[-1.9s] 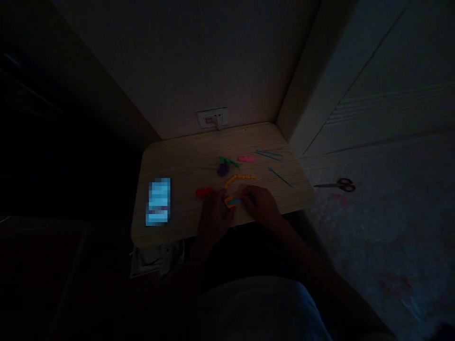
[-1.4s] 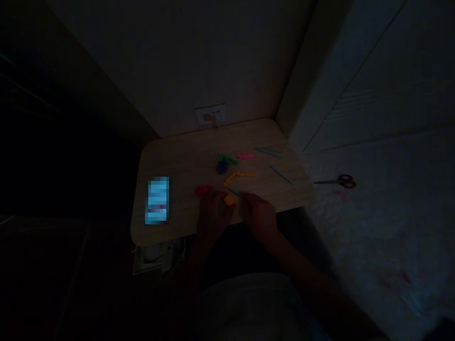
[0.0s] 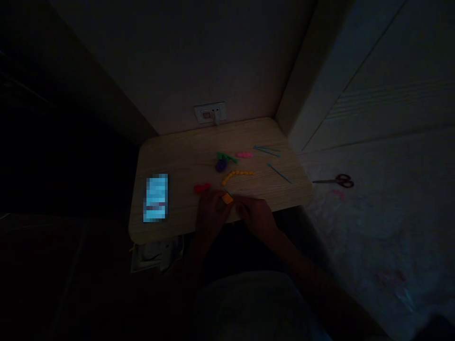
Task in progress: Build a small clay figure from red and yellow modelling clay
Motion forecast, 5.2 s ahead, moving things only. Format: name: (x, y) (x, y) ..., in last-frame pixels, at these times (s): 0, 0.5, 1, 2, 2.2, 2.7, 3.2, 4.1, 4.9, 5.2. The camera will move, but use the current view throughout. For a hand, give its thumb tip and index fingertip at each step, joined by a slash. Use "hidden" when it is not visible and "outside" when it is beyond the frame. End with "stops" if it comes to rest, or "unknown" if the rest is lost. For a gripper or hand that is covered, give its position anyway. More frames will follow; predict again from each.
light blue plastic clay knife: (233, 198) (233, 198) (233, 198) (233, 198) (232, 198) (235, 194) (243, 191) (241, 196) (232, 194) (232, 195)
left hand: (230, 202)/(226, 196) (229, 202)/(226, 195) (230, 202)/(226, 195) (228, 203)/(223, 198) (228, 204)/(225, 199) (223, 204)/(219, 192) (233, 204)/(228, 190) (230, 202)/(232, 195) (230, 201)/(223, 187) (230, 202)/(224, 186)
right hand: (240, 206)/(229, 201) (240, 206)/(232, 200) (241, 206)/(231, 200) (238, 207)/(231, 199) (238, 208)/(230, 199) (243, 203)/(236, 196) (231, 203)/(232, 198) (240, 201)/(237, 193) (234, 188)/(237, 191) (233, 188)/(238, 191)

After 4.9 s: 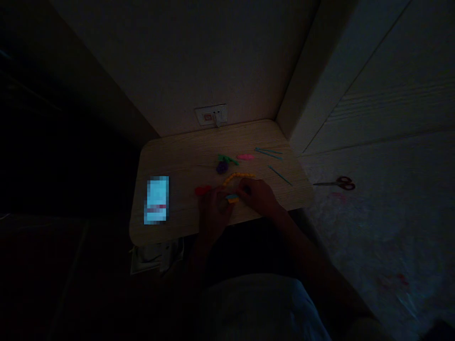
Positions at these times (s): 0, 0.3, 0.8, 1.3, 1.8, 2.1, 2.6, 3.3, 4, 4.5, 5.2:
light blue plastic clay knife: (233, 196) (233, 197) (233, 198) (244, 193) (240, 199) (239, 200) (243, 195) (239, 198) (238, 199) (238, 197) (247, 191)
left hand: (231, 203)/(225, 188) (231, 204)/(226, 188) (233, 203)/(226, 190) (236, 202)/(234, 196) (235, 202)/(238, 198) (233, 202)/(237, 198) (234, 202)/(235, 196) (232, 202)/(233, 197) (232, 202)/(233, 197) (233, 202)/(236, 199) (233, 203)/(232, 196)
right hand: (235, 189)/(239, 192) (234, 190)/(239, 192) (235, 191)/(240, 193) (251, 202)/(246, 199) (244, 207)/(240, 205) (242, 209)/(238, 209) (246, 204)/(244, 203) (245, 205)/(245, 205) (240, 206)/(240, 207) (240, 205)/(239, 207) (253, 201)/(252, 203)

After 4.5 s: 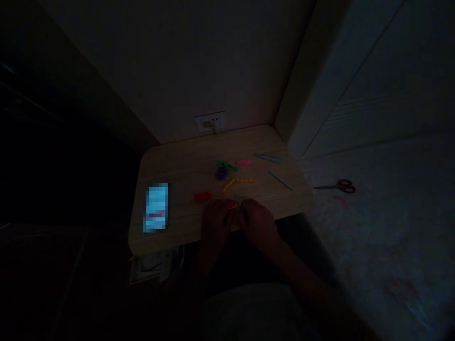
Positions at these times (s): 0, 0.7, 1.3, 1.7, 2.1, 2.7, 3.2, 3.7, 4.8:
light blue plastic clay knife: (237, 203) (246, 197) (237, 203) (237, 204) (236, 204) (235, 205) (242, 201) (239, 202) (236, 201)
left hand: (233, 209)/(236, 205) (233, 209)/(232, 203) (232, 210)/(230, 201) (230, 210)/(233, 205) (231, 210)/(235, 206) (231, 210)/(234, 203) (228, 206)/(230, 199) (233, 208)/(227, 198) (229, 210)/(233, 208)
right hand: (240, 211)/(239, 214) (253, 206)/(252, 208) (243, 212)/(242, 215) (242, 213)/(241, 216) (240, 214)/(239, 219) (240, 213)/(238, 218) (248, 209)/(247, 212) (244, 210)/(243, 212) (240, 211)/(235, 209)

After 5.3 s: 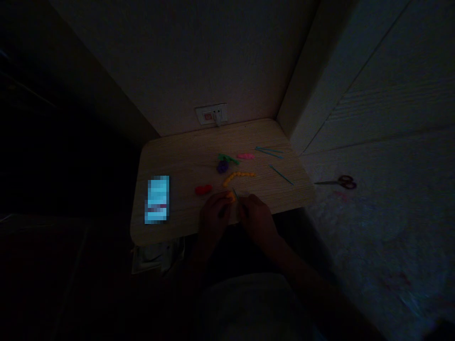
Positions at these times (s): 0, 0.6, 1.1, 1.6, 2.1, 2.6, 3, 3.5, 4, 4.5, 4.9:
left hand: (229, 204)/(233, 201) (230, 203)/(233, 200) (230, 203)/(233, 200) (229, 203)/(233, 198) (235, 207)/(230, 191) (235, 206)/(228, 190) (231, 204)/(231, 194) (229, 206)/(234, 196) (232, 205)/(234, 196) (233, 204)/(234, 195) (234, 204)/(236, 201)
right hand: (242, 205)/(236, 203) (239, 206)/(236, 209) (241, 209)/(238, 214) (243, 202)/(239, 205) (247, 201)/(244, 198) (248, 202)/(245, 201) (244, 206)/(241, 205) (248, 203)/(245, 203) (244, 208)/(240, 210) (242, 209)/(239, 209) (240, 209)/(237, 213)

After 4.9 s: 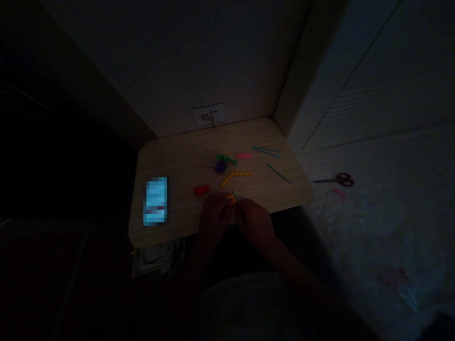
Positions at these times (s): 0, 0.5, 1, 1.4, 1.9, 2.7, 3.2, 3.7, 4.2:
light blue plastic clay knife: (235, 198) (236, 200) (235, 198) (239, 195) (243, 193) (235, 200) (238, 196) (235, 196) (230, 199)
left hand: (232, 204)/(235, 201) (232, 204)/(235, 201) (232, 204)/(234, 201) (229, 206)/(233, 198) (231, 205)/(225, 189) (228, 205)/(233, 201) (229, 205)/(227, 194) (227, 208)/(223, 190) (230, 207)/(223, 190)
right hand: (239, 209)/(236, 213) (239, 209)/(236, 211) (241, 205)/(239, 207) (243, 205)/(241, 206) (248, 201)/(245, 201) (239, 209)/(237, 211) (246, 202)/(242, 202) (244, 193)/(242, 198) (233, 192)/(236, 198)

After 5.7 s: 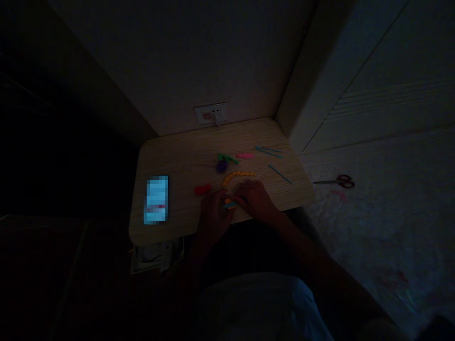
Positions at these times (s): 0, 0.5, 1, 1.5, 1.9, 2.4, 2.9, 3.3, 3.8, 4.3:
light blue plastic clay knife: (232, 204) (233, 206) (231, 198) (233, 202) (240, 193) (250, 185) (240, 194) (237, 198) stops
left hand: (232, 207)/(227, 190) (231, 208)/(229, 193) (231, 208)/(225, 190) (232, 208)/(227, 190) (228, 210)/(231, 193) (225, 212)/(233, 194) (229, 206)/(228, 195) (230, 205)/(232, 199) (230, 207)/(228, 194) (229, 206)/(227, 194)
right hand: (231, 199)/(235, 201) (232, 201)/(236, 203) (232, 193)/(234, 195) (230, 196)/(234, 199) (243, 187)/(246, 197) (260, 184)/(257, 192) (248, 201)/(243, 205) (245, 206)/(240, 209) stops

